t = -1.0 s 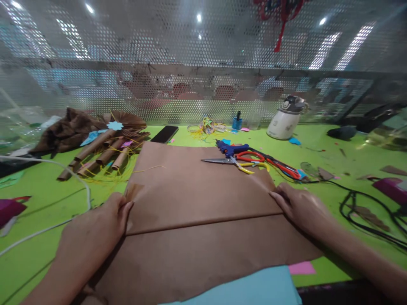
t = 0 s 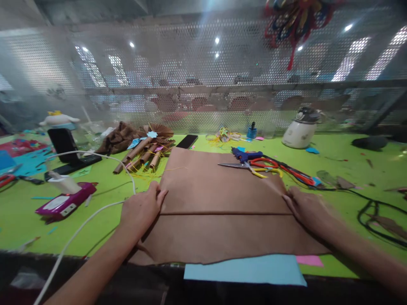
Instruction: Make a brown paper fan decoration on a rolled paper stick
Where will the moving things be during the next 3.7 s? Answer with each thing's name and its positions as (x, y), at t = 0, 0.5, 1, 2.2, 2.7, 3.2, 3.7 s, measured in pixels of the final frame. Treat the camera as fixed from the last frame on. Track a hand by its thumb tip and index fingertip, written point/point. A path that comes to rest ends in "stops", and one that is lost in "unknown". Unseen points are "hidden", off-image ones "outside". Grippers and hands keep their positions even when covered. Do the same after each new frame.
large brown paper sheet: (219, 185) (217, 185) (218, 185) (209, 185) (212, 189) stops
left hand: (164, 192)/(156, 194) (166, 189)/(159, 194) (174, 192)/(177, 195) (207, 206)/(210, 201) (223, 227)/(227, 205) (234, 246)/(222, 211) (233, 247)/(227, 215)
right hand: (285, 197)/(290, 202) (286, 195)/(289, 196) (282, 191)/(279, 187) (214, 208)/(223, 202) (226, 206)/(230, 199) (289, 202)/(292, 192) (303, 202)/(289, 191)

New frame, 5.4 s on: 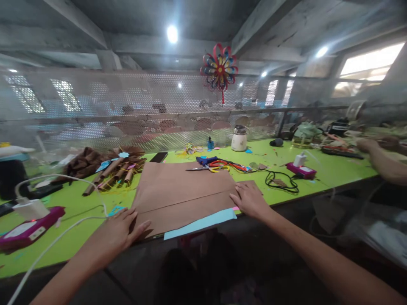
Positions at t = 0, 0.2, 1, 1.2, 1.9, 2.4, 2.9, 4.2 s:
red and black utility knife: (237, 166) (237, 166) (231, 163) (233, 163) (243, 173) (245, 171) (246, 173) (249, 171)
left hand: (148, 223)/(141, 218) (168, 203)/(151, 213) (205, 187)/(202, 179) (205, 187)/(201, 179) (204, 187)/(201, 178) (205, 187)/(203, 178) (205, 186)/(203, 178) (206, 186)/(205, 180)
right hand: (231, 194)/(235, 190) (231, 195)/(234, 190) (234, 165)/(236, 167) (237, 165)/(236, 166) (249, 177)/(246, 176) (252, 176)/(247, 173) (253, 176)/(248, 175) (253, 177)/(251, 175)

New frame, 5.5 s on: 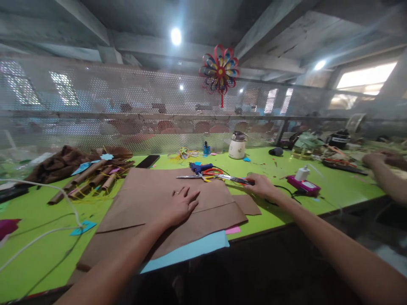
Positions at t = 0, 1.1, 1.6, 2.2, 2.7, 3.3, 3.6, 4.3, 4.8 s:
red and black utility knife: (242, 180) (241, 180) (242, 183) (247, 189) (251, 193) (250, 195) (251, 198) (252, 200) (252, 203)
left hand: (197, 201)/(198, 192) (196, 201)/(198, 192) (197, 200)/(198, 192) (197, 201)/(199, 193) (197, 200)/(200, 193) (215, 203)/(219, 203) (217, 202)/(221, 201) stops
right hand: (247, 185)/(246, 185) (246, 185)/(243, 183) (248, 189)/(245, 188) (249, 196)/(244, 191) (255, 197)/(247, 192) (255, 201)/(249, 197) (251, 203)/(245, 198) (254, 205)/(245, 199) (255, 209)/(248, 205)

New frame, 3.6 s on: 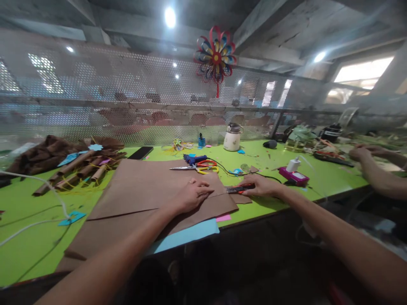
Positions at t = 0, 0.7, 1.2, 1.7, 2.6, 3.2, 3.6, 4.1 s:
red and black utility knife: (242, 188) (243, 190) (242, 193) (231, 194) (224, 196) (216, 199) (212, 200) (212, 201)
left hand: (208, 193)/(213, 192) (209, 192)/(214, 191) (208, 193)/(212, 191) (203, 188)/(207, 184) (203, 186)/(208, 182) (203, 187)/(208, 181) (202, 187)/(206, 182) (169, 200)/(174, 200)
right hand: (242, 193)/(236, 188) (244, 195)/(236, 190) (245, 198)/(239, 195) (234, 198)/(226, 192) (232, 203)/(227, 199) (223, 204)/(222, 203) (213, 204)/(213, 201) (215, 205)/(217, 203)

